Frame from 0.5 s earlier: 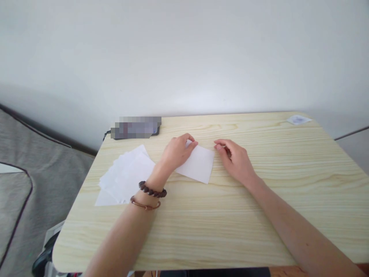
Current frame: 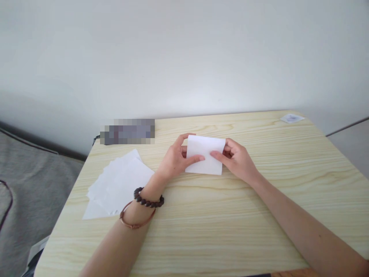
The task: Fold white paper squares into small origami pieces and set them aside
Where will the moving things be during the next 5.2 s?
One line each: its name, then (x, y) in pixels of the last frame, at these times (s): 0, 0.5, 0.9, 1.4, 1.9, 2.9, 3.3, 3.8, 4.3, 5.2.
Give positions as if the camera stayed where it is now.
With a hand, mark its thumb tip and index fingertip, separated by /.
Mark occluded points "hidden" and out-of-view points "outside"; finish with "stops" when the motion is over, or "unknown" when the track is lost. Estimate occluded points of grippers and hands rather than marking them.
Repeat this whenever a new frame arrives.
white paper square: (205, 155) (209, 156) (209, 156) (207, 154) (206, 155) (207, 155) (208, 161) (211, 168) (204, 154) (215, 159)
left hand: (206, 157)/(195, 137) (201, 149)/(201, 151) (200, 145)/(200, 149) (201, 145)/(197, 148) (201, 147)/(198, 148) (200, 147)/(197, 148) (205, 154)/(203, 155) (208, 158)/(206, 161) (196, 147)/(193, 149) (197, 155)/(197, 156)
right hand: (212, 154)/(215, 151) (217, 152)/(214, 153) (225, 156)/(208, 153) (215, 150)/(212, 146) (214, 153)/(213, 147) (214, 153)/(213, 148) (212, 156)/(212, 154) (212, 160)/(213, 163) (226, 151)/(228, 155) (220, 154)/(217, 160)

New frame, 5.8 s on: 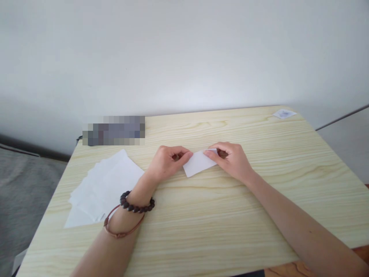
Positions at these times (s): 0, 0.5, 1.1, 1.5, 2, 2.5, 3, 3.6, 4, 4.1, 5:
white paper square: (200, 162) (199, 160) (196, 155) (194, 163) (195, 165) (193, 177) (192, 178) (191, 176) (191, 175) (191, 174) (192, 177)
left hand: (193, 154)/(192, 160) (194, 156)/(197, 154) (194, 156)/(193, 147) (194, 156)/(193, 159) (195, 159)/(191, 165) (196, 159)/(195, 166) (195, 159)/(196, 163) (195, 157)/(195, 161) (195, 157)/(195, 159) (195, 156)/(194, 159) (196, 162)/(193, 170)
right hand: (205, 153)/(207, 156) (205, 154)/(205, 153) (208, 158)/(199, 149) (204, 157)/(206, 158) (204, 156)/(207, 159) (202, 162)/(207, 167) (200, 164)/(205, 167) (202, 162)/(203, 166) stops

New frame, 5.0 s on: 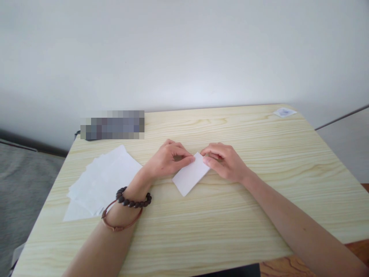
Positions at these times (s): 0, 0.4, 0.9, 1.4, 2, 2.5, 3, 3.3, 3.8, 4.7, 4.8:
white paper square: (191, 174) (194, 178) (195, 173) (201, 159) (200, 157) (194, 152) stops
left hand: (195, 159)/(192, 167) (197, 164)/(193, 170) (197, 159)/(181, 168) (195, 157)/(190, 164) (190, 154)/(193, 151) (190, 151)/(193, 146) stops
right hand: (202, 159)/(202, 161) (201, 159)/(203, 164) (205, 153)/(205, 159) (209, 145)/(209, 150) (207, 150)/(207, 150) (208, 152)/(197, 151) (210, 154)/(195, 152) (208, 155)/(193, 153) (208, 149)/(199, 146) (210, 154)/(196, 151) (210, 154)/(195, 152)

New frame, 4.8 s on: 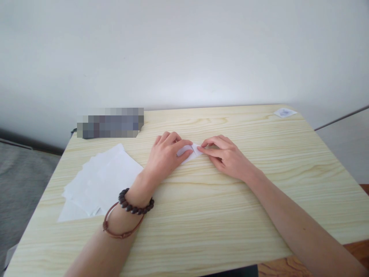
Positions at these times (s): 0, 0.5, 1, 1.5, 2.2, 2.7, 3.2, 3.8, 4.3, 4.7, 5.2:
white paper square: (193, 152) (193, 151) (191, 150) (194, 150) (193, 149) (194, 149) (193, 148) (191, 158) (192, 159) (192, 159) (196, 163)
left hand: (190, 150)/(191, 144) (193, 151)/(191, 146) (196, 153)/(190, 146) (195, 153)/(190, 147) (196, 152)/(190, 146) (194, 152)/(188, 146) (193, 153)/(191, 142) (193, 150)/(193, 153) (194, 147)/(191, 154) (193, 149)/(191, 157) (193, 152)/(193, 159)
right hand: (210, 154)/(195, 151) (209, 154)/(195, 153) (205, 152)/(195, 149) (210, 150)/(200, 148) (216, 147)/(207, 150) (217, 147)/(211, 153) (208, 150)/(199, 147) (204, 152)/(204, 156) (207, 151)/(208, 156) (215, 149)/(209, 155) (209, 152)/(212, 160)

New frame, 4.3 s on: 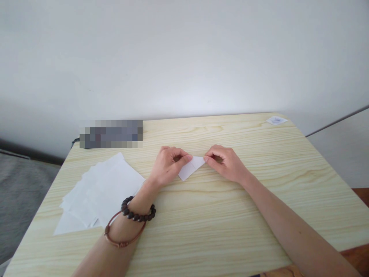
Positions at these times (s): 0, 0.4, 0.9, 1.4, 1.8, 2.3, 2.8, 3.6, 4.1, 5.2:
white paper square: (191, 166) (191, 167) (194, 170) (192, 175) (200, 170) (194, 173) (193, 174) (198, 171) (200, 161) (200, 152)
left hand: (192, 155)/(190, 162) (191, 157)/(189, 164) (191, 160)/(192, 166) (194, 165)/(194, 169) (188, 164)/(191, 170) (191, 163)/(188, 170) (192, 164)/(191, 171) (189, 163)/(196, 161) (191, 160)/(197, 160) (192, 166)/(204, 158)
right hand: (206, 158)/(207, 164) (213, 156)/(207, 162) (207, 160)/(210, 167) (205, 164)/(208, 170) (213, 159)/(217, 166) (213, 161)/(212, 169) (211, 159)/(211, 172) (214, 160)/(220, 168) (210, 156)/(205, 146) (208, 150)/(213, 154)

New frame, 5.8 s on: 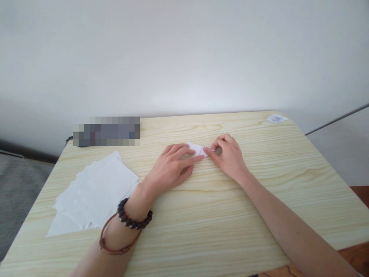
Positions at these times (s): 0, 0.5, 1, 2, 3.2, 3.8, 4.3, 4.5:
left hand: (191, 165)/(204, 159) (191, 165)/(201, 159) (192, 165)/(203, 158) (192, 165)/(203, 160) (192, 166)/(203, 161) (193, 160)/(197, 150) (191, 156)/(192, 151) (191, 156)/(190, 150)
right hand: (206, 148)/(212, 152) (210, 148)/(213, 151) (210, 147)/(213, 152) (207, 154)/(211, 148) (217, 148)/(217, 144) (205, 153)/(206, 150) (204, 163)/(199, 166) (203, 165)/(198, 168)

